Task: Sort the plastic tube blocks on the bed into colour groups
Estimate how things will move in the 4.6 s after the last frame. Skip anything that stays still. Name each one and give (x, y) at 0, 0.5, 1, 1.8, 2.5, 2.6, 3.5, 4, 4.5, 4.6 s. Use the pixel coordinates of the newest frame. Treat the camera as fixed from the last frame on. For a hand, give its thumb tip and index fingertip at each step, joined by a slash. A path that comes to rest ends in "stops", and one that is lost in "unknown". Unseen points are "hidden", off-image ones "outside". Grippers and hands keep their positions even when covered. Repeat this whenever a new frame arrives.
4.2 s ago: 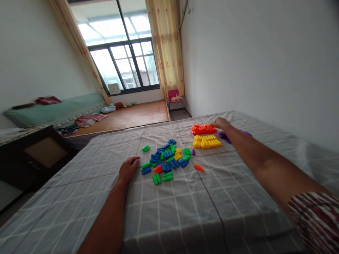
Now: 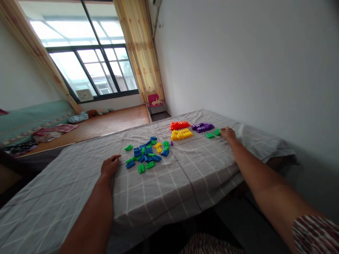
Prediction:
green tube block: (166, 148) (166, 148) (166, 148) (173, 146) (182, 142) (185, 139) (214, 132) stops
blue tube block: (165, 153) (165, 153) (165, 153) (170, 150) (182, 148) stops
right hand: (219, 130)/(218, 129) (213, 129)/(210, 127) (185, 143)/(182, 142) (183, 143)/(181, 142) (186, 141)/(183, 138) (188, 138)/(186, 135) (216, 127)/(214, 127) (218, 131)/(213, 128) (196, 134)/(192, 131) (185, 136)/(181, 134)

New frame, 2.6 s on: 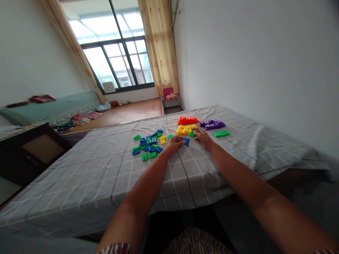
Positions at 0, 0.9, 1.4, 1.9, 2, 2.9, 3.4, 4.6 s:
green tube block: (191, 134) (225, 131) stops
blue tube block: (157, 149) (157, 149) (157, 149) (157, 149) (157, 149) (157, 149) (161, 151) (187, 137)
left hand: (187, 142)/(184, 139) (187, 144)/(186, 139) (185, 145)/(187, 138) (136, 139)/(138, 137) (132, 142)/(134, 140) (132, 146)/(135, 143) stops
right hand: (194, 133)/(192, 130) (227, 125)/(226, 125) (229, 129)/(224, 126) (203, 130)/(199, 127) (190, 130)/(186, 129) (192, 132)/(193, 129) (162, 153)/(162, 149) (190, 141)/(188, 135)

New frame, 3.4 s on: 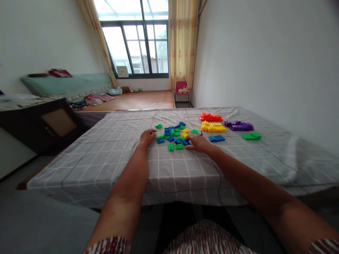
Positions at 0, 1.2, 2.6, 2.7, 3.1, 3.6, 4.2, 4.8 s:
blue tube block: (186, 143) (214, 133) (212, 135) (212, 135) (212, 135) (212, 135) (212, 135) hidden
blue tube block: (168, 132) (168, 132) (170, 130) (179, 128) (222, 125) (231, 137) (228, 136) (228, 136)
right hand: (187, 145)/(187, 141) (217, 138)/(214, 132) (172, 135)/(170, 131) (177, 133)/(177, 129) (221, 127)/(220, 124) (230, 138)/(231, 135) (228, 141)/(225, 133) (184, 139)/(181, 135)

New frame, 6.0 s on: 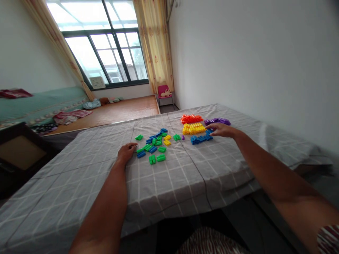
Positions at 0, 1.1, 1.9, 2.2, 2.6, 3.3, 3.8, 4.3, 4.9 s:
blue tube block: (153, 150) (153, 150) (201, 132) (200, 137) hidden hidden hidden hidden hidden
blue tube block: (164, 131) (164, 131) (164, 131) (164, 131) (164, 131) (174, 123) (206, 143) (201, 145) (201, 146)
right hand: (210, 135)/(204, 129) (159, 147)/(153, 147) (202, 130)/(198, 130) (201, 136)/(198, 136) (177, 131)/(173, 129) (172, 127)/(174, 124) (202, 139)/(207, 139) (205, 148)/(208, 144) (157, 137)/(156, 133)

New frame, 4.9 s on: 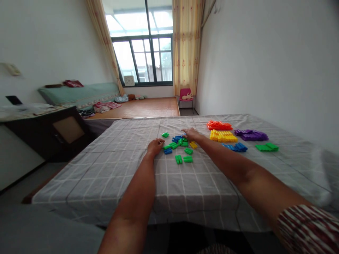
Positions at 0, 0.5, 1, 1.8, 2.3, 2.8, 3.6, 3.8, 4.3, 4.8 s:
blue tube block: (184, 137) (227, 140) (241, 154) (243, 155) (243, 155) hidden hidden hidden hidden hidden
blue tube block: hidden (176, 137) (176, 137) (178, 138) (199, 134) (240, 149) hidden hidden hidden hidden
blue tube block: (168, 151) (168, 151) (168, 151) (168, 151) (168, 151) (168, 151) (168, 151) (168, 151) (196, 148) (253, 152)
left hand: (162, 143)/(164, 142) (162, 142)/(163, 142) (162, 145)/(165, 142) (177, 137)/(179, 136) (200, 134)/(199, 132) (242, 148)/(236, 146) (175, 147)/(170, 144) (170, 153)/(166, 151) (192, 153)/(194, 146) (191, 143)/(193, 139)
right hand: (183, 137)/(181, 133) (226, 144)/(225, 139) (243, 158)/(241, 153) (250, 151)/(246, 152) (253, 146)/(249, 148) (244, 154)/(241, 147) (257, 147)/(251, 146) (257, 147)/(252, 145) (233, 146)/(229, 142) (256, 151)/(256, 152)

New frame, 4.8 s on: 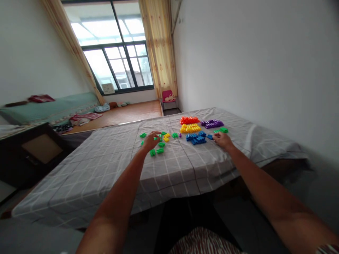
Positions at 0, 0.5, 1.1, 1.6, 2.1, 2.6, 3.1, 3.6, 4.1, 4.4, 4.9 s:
blue tube block: (151, 140) (151, 140) (161, 134) (201, 133) (204, 135) hidden hidden hidden hidden hidden hidden
green tube block: (161, 145) (161, 145) (161, 145) (161, 145) (161, 145) (161, 145) (161, 145) (167, 137) (220, 125) (222, 129) hidden
left hand: (160, 138)/(162, 135) (145, 138)/(149, 135) (160, 135)/(163, 131) (186, 135)/(187, 128) (149, 136)/(152, 133) (151, 140)/(153, 140) (145, 140)/(149, 141) (145, 140)/(148, 142) (146, 141)/(148, 143) stops
right hand: (211, 136)/(212, 136) (214, 135)/(214, 137) (208, 132)/(208, 133) (202, 133)/(203, 133) (209, 136)/(211, 136) (178, 137)/(177, 136) (164, 139)/(164, 139) (165, 139)/(165, 137) (222, 125)/(224, 124) (220, 128)/(222, 128) (177, 135)/(177, 132)

